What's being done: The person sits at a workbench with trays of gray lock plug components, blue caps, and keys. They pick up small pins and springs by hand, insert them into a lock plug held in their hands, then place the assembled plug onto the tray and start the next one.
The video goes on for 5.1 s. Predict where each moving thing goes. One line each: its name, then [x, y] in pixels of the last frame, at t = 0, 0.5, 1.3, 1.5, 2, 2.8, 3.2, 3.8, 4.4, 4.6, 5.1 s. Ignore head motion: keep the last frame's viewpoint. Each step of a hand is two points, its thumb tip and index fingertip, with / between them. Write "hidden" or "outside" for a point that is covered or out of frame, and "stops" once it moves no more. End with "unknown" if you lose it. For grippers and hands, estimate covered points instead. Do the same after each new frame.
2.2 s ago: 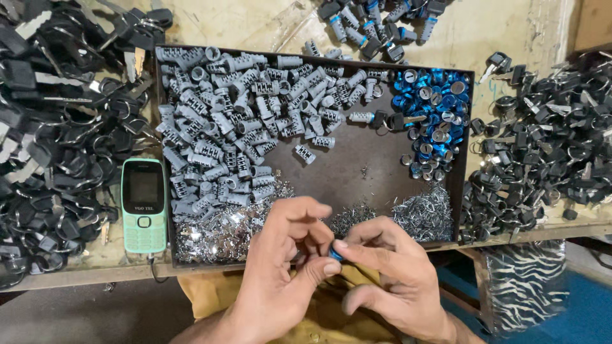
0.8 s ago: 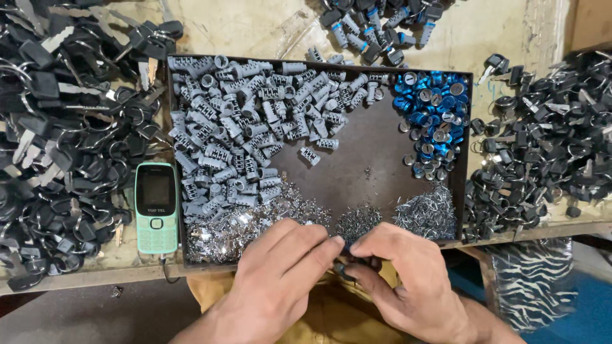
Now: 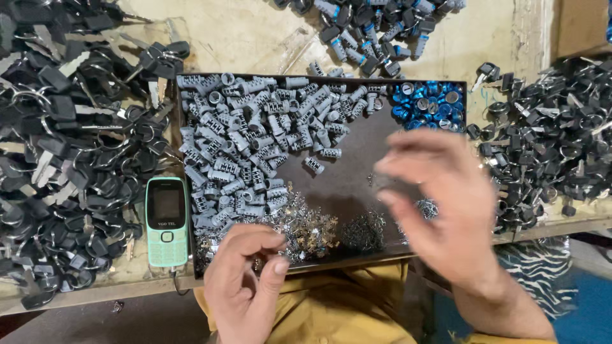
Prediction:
small metal lock plate: hidden hidden hidden [339, 283] [344, 275] [352, 263] [357, 262] hidden hidden hidden [351, 256]
left hand: [285, 252]/[276, 238] [300, 256]/[296, 249] [309, 260]/[305, 254] [335, 287]/[335, 283] [320, 277]/[313, 274] [344, 264]/[341, 264] [353, 263]/[348, 264] [335, 267]/[328, 266] [329, 266]/[326, 265] [331, 266]/[326, 266] [341, 250]/[342, 256]
right hand: [389, 193]/[388, 170] [335, 211]/[328, 201] [342, 210]/[342, 203] [339, 289]/[347, 284] [382, 207]/[386, 192] [366, 263]/[364, 259] [369, 264]/[367, 258] [411, 204]/[421, 200] [397, 209]/[401, 202] [395, 209]/[397, 205] [355, 258]/[364, 253]

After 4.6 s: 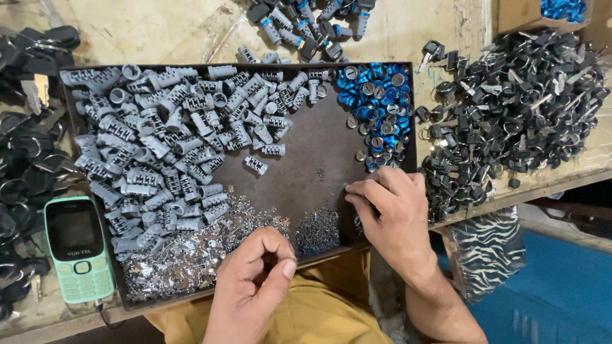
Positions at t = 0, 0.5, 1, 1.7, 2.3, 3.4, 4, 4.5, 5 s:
gray slotted lock plug: [255, 165] [255, 165] [255, 165] [255, 165] [255, 165] [255, 165] [255, 165] [284, 210] [309, 250]
left hand: [290, 265]/[285, 265] [296, 249]/[299, 254] [301, 254]/[302, 256] [307, 252]/[305, 254] [308, 252]/[308, 254] [315, 257]/[311, 259] [315, 256]/[312, 255] [275, 248]/[274, 251] [294, 259]/[289, 262]
right hand: [352, 197]/[354, 193] [310, 257]/[318, 251] [312, 258]/[321, 252] [314, 255]/[322, 248] [316, 253]/[326, 249] [317, 262]/[329, 254] [320, 257]/[332, 243] [288, 181]/[266, 156] [319, 248]/[309, 236]

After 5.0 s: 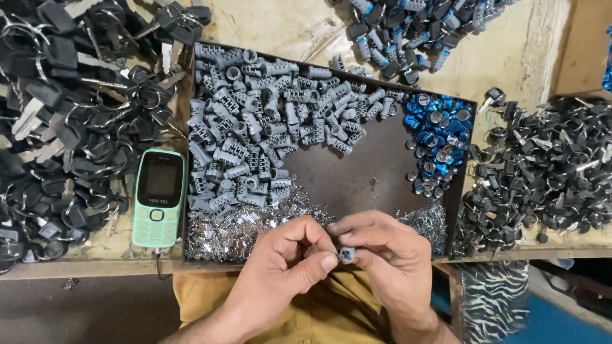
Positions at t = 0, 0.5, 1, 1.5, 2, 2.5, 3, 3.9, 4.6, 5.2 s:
gray slotted lock plug: [347, 255] [336, 267] [337, 256] [321, 252] [341, 258] [330, 266] [321, 262] [326, 254] [326, 264] [333, 279]
blue metal cap: hidden hidden hidden hidden [348, 256] [332, 264] [322, 263] [330, 255] [333, 265] [336, 284]
black-headed keys on ring: hidden hidden hidden hidden hidden hidden hidden [353, 265] [348, 262] [364, 270]
left hand: [333, 260]/[326, 262] [328, 274]/[308, 268] [316, 262]/[326, 255] [316, 261]/[314, 256] [339, 269]/[335, 262] [334, 273]/[325, 234] [321, 271]/[321, 253] [330, 255]/[335, 242] [336, 268]/[335, 251] [330, 274]/[336, 277]
right hand: [354, 256]/[349, 242] [341, 269]/[340, 256] [344, 259]/[344, 243] [399, 176]/[408, 161] [352, 262]/[343, 241] [336, 308]/[340, 262] [470, 182]/[488, 150] [362, 278]/[361, 264] [346, 264]/[331, 235] [323, 302]/[348, 268]

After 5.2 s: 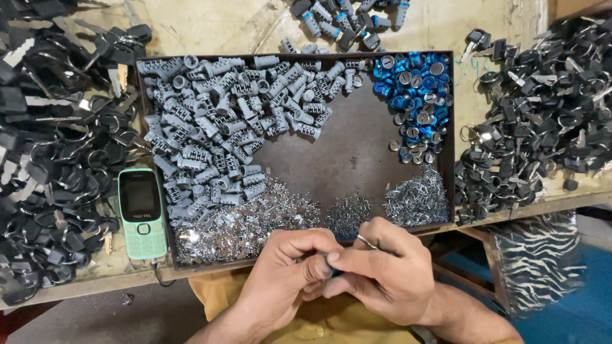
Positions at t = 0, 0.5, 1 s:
gray slotted lock plug: [325, 265] [317, 264] [359, 148]
blue metal cap: [334, 269] [325, 264] [369, 147]
black-headed keys on ring: [360, 251] [352, 264] hidden
left hand: [326, 261]/[336, 262] [330, 270]/[322, 250] [297, 249]/[282, 226]
right hand: [324, 289]/[340, 252] [350, 268]/[334, 241] [370, 160]/[363, 133]

